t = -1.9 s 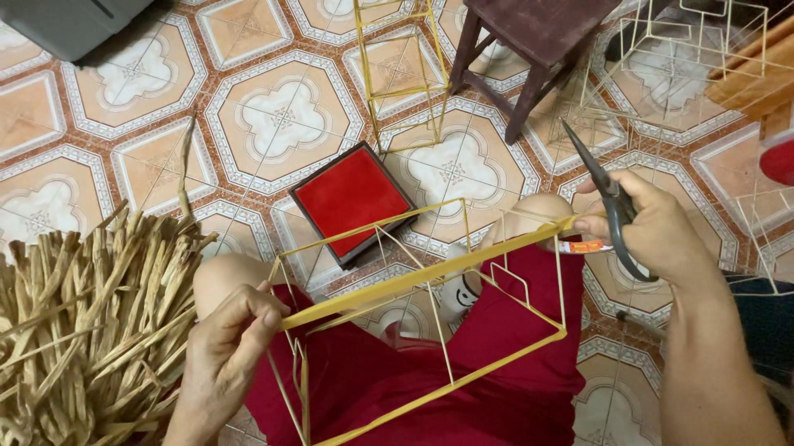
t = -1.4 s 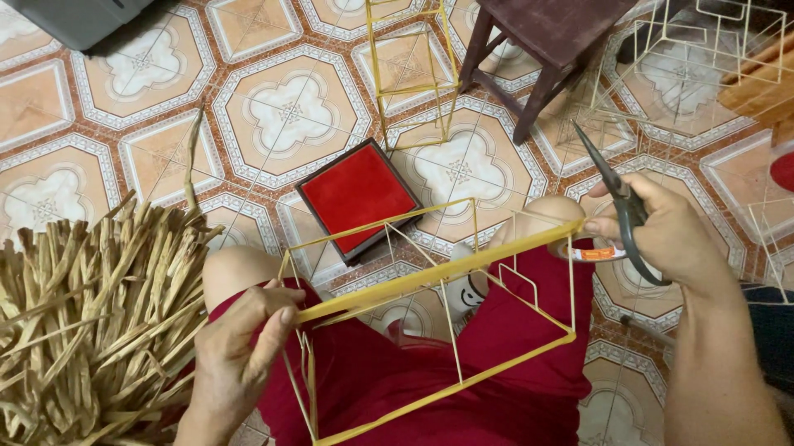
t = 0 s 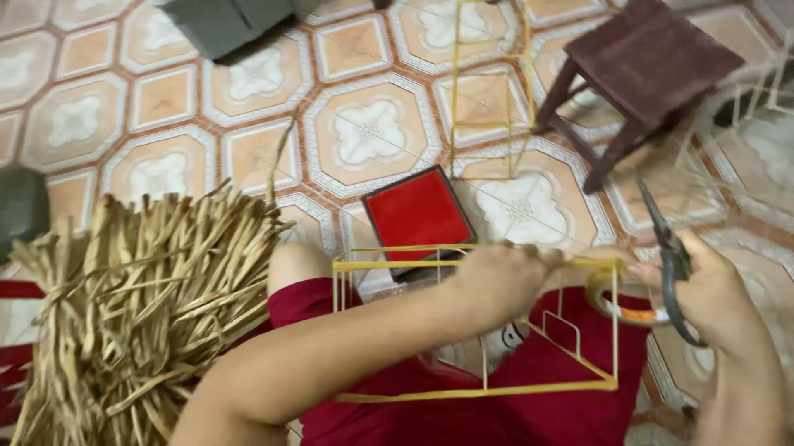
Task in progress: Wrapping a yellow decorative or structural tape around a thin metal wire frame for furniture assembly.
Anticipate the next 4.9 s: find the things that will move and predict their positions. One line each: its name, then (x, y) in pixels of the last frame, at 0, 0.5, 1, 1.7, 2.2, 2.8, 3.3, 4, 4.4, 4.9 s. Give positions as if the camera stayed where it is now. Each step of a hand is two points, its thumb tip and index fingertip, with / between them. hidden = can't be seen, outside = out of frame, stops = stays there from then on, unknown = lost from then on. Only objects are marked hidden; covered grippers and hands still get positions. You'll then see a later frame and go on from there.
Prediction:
rectangular wire basket frame: (478, 328) (496, 300) (496, 273) (470, 307) (449, 321) (448, 318) (450, 317) (453, 312) (444, 318) (436, 330)
roll of yellow tape: (630, 295) hidden hidden (467, 350) (646, 292) (619, 262) (584, 275) (550, 275) (550, 274) (553, 269)
large black scissors: (671, 260) hidden hidden (535, 351) (741, 250) (659, 233) (625, 246) (597, 251) (605, 251) (603, 253)
left hand: (528, 281)/(559, 257) (618, 282)/(599, 276) (495, 329)/(478, 333) (390, 334)/(394, 322) (364, 329)/(362, 330) (351, 322)/(350, 323) (420, 314)/(423, 291) (516, 278)/(496, 270) (533, 270)/(504, 255) (546, 270)/(558, 259)

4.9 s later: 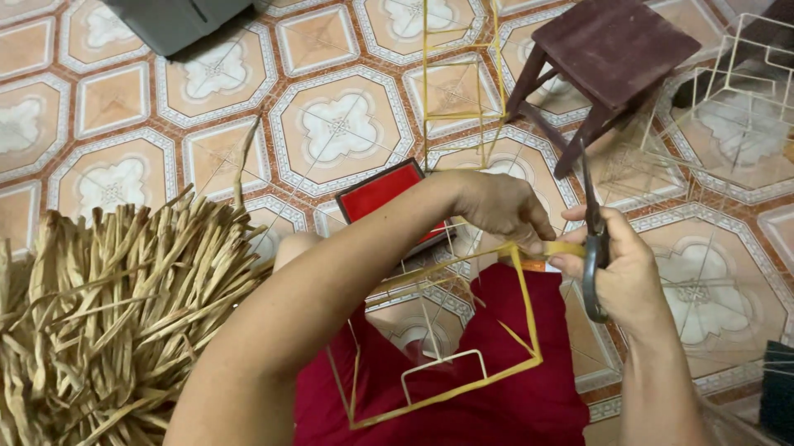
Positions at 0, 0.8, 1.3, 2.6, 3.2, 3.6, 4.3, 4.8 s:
rectangular wire basket frame: (434, 322) (434, 321) (433, 323) (434, 314) (428, 306) (419, 236) (392, 259) (378, 258)
roll of yellow tape: (546, 254) (593, 234) (592, 226) (568, 39) (285, 203) (270, 206) (344, 222) (381, 252)
large black scissors: (594, 235) (581, 340) (600, 342) (602, 234) (549, 210) (558, 217) (490, 284) (508, 265)
left hand: (540, 255)/(550, 244) (541, 250)/(559, 236) (545, 246)/(561, 230) (531, 102)/(537, 73) (291, 267)/(282, 247) (277, 265)/(265, 244) (345, 260)/(341, 246) (368, 281)/(369, 265)
right hand: (555, 262)/(569, 217) (563, 359)/(542, 332) (571, 361)/(561, 331) (560, 234)/(570, 226) (513, 220)/(511, 213) (530, 203)/(535, 205) (472, 282)/(474, 277) (482, 277)/(481, 264)

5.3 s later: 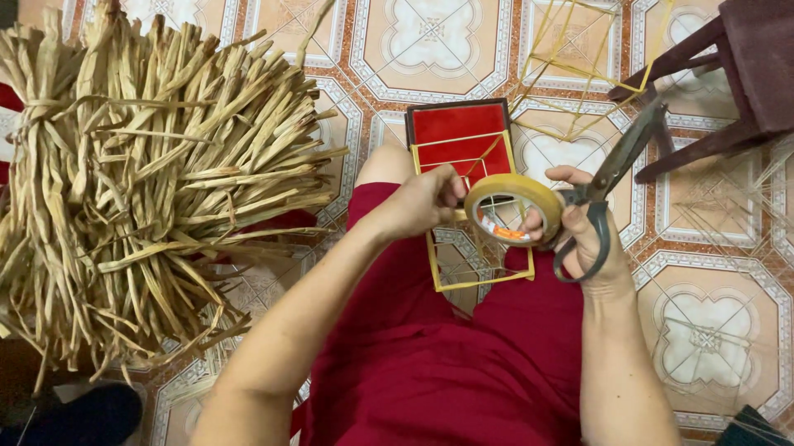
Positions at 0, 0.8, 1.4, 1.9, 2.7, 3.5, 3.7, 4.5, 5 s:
rectangular wire basket frame: (473, 213) (473, 216) (471, 217) (470, 210) (473, 226) (474, 225) (474, 226) (482, 219) (468, 192)
roll of yellow tape: (512, 211) (506, 210) (562, 206) (542, 211) (546, 216) (561, 214) (569, 209) (485, 66) (358, 135)
large black scissors: (598, 196) (575, 190) (586, 187) (557, 196) (574, 199) (553, 296) (550, 284) (528, 197) (524, 196)
left hand: (455, 219)/(462, 200) (444, 206)/(450, 202) (453, 211)/(449, 211) (471, 222)/(489, 196) (536, 225)/(543, 209) (529, 221)/(539, 218) (532, 222)/(547, 215) (493, 110)/(488, 93) (376, 162)/(364, 149)
right hand: (559, 213)/(546, 175) (544, 195)/(537, 176) (561, 202)/(567, 176) (538, 212)/(550, 181) (548, 219)/(570, 183) (544, 310)/(541, 284) (542, 289)/(532, 270) (517, 206)/(535, 179) (506, 210)/(523, 178)

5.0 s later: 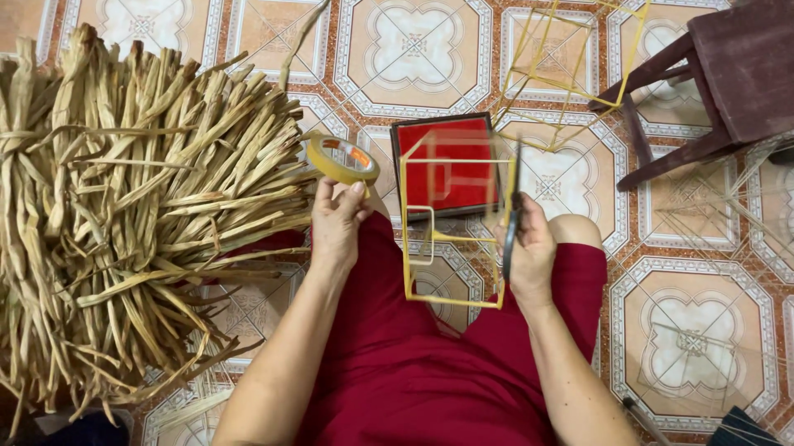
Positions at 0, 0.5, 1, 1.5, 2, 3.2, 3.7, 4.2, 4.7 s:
rectangular wire basket frame: (455, 217) (497, 222) (505, 220) (505, 220) (492, 221) (499, 224) (505, 229) (497, 227) (492, 224)
roll of yellow tape: (342, 159) (399, 186) (403, 168) (547, 280) (516, 230) (616, 263) (589, 255) (599, 258) (584, 237)
large black scissors: (512, 213) (544, 254) (592, 272) (632, 282) (592, 235) (698, 262) (657, 253) (664, 265) (602, 345)
left hand: (362, 185)/(350, 171) (409, 213)/(401, 198) (419, 214)/(414, 193) (481, 281)/(511, 265) (442, 180)/(447, 163) (460, 190)/(465, 178) (540, 226)/(547, 217) (582, 248)/(603, 234) (562, 243)/(577, 232)
right hand: (495, 228)/(511, 195) (522, 265)/(536, 236) (559, 275)/(581, 253) (580, 297)/(585, 257) (549, 236)/(552, 208) (653, 256)/(661, 234) (620, 249)/(627, 230) (622, 262)/(643, 236) (585, 342)/(574, 302)

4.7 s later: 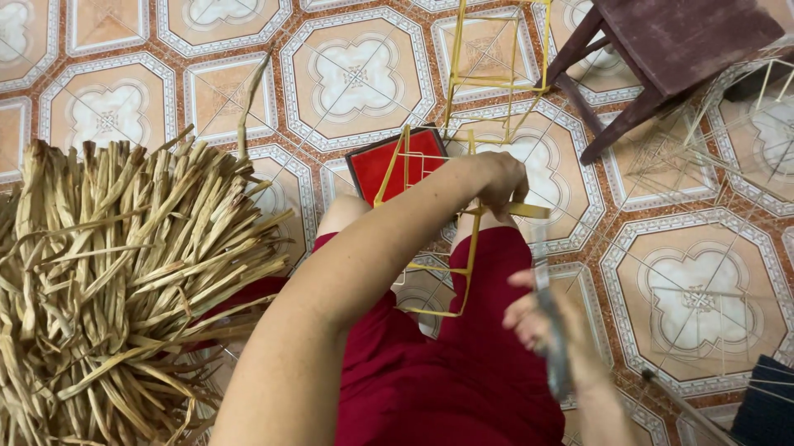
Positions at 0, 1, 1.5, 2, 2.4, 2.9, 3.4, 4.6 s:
rectangular wire basket frame: (428, 221) (425, 222) (414, 215) (444, 216) (393, 178) (410, 178) (445, 177) (431, 178)
roll of yellow tape: (521, 211) (580, 119) (341, 121) (285, 185) (269, 189) (298, 181) (328, 182) (450, 268)
large black scissors: (548, 310) (532, 245) (481, 193) (488, 158) (456, 174) (472, 221) (494, 252) (510, 259)
left hand: (501, 221)/(515, 208) (544, 161)/(565, 139) (349, 162)/(341, 134) (296, 211)/(290, 201) (285, 207)/(278, 198) (315, 204)/(306, 191) (345, 208)/(334, 191) (396, 271)/(403, 242)
right hand: (527, 311)/(521, 275) (502, 253)/(501, 246) (459, 192)/(462, 188) (472, 145)/(476, 148) (428, 191)/(422, 167) (454, 230)/(467, 227) (469, 255)/(477, 239) (480, 289)/(466, 247)

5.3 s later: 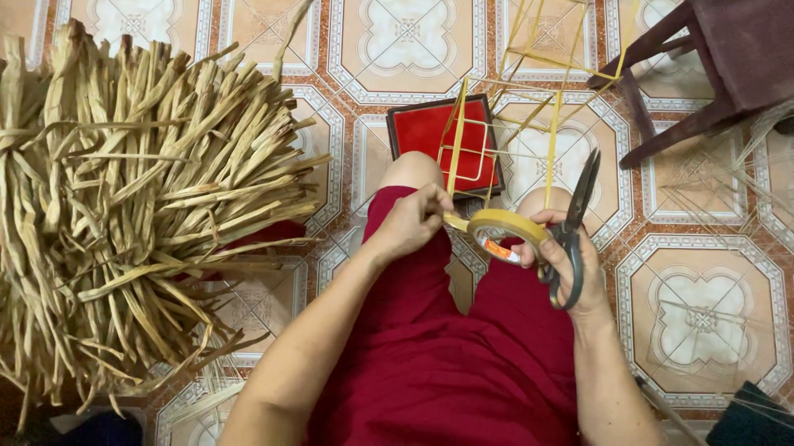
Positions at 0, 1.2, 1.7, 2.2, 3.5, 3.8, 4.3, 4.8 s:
rectangular wire basket frame: (499, 161) (498, 155) (499, 156) (481, 171) (486, 179) (481, 156) (482, 157) (504, 177)
roll of yellow tape: (509, 238) (570, 232) (569, 211) (538, 222) (583, 239) (583, 226) (595, 215) (526, 128)
large black scissors: (569, 232) (554, 227) (555, 231) (557, 234) hidden (555, 323) (541, 288) (572, 211)
left hand: (439, 217)/(444, 206) (442, 201)/(437, 196) (454, 212)/(470, 182) (520, 232)/(511, 225) (546, 248)/(561, 239) (546, 226)/(552, 229) (560, 224)/(569, 220) (524, 174)/(518, 154)
right hand: (544, 241)/(538, 219) (549, 231)/(558, 204) (539, 233)/(560, 206) (534, 241)/(562, 212) unknown

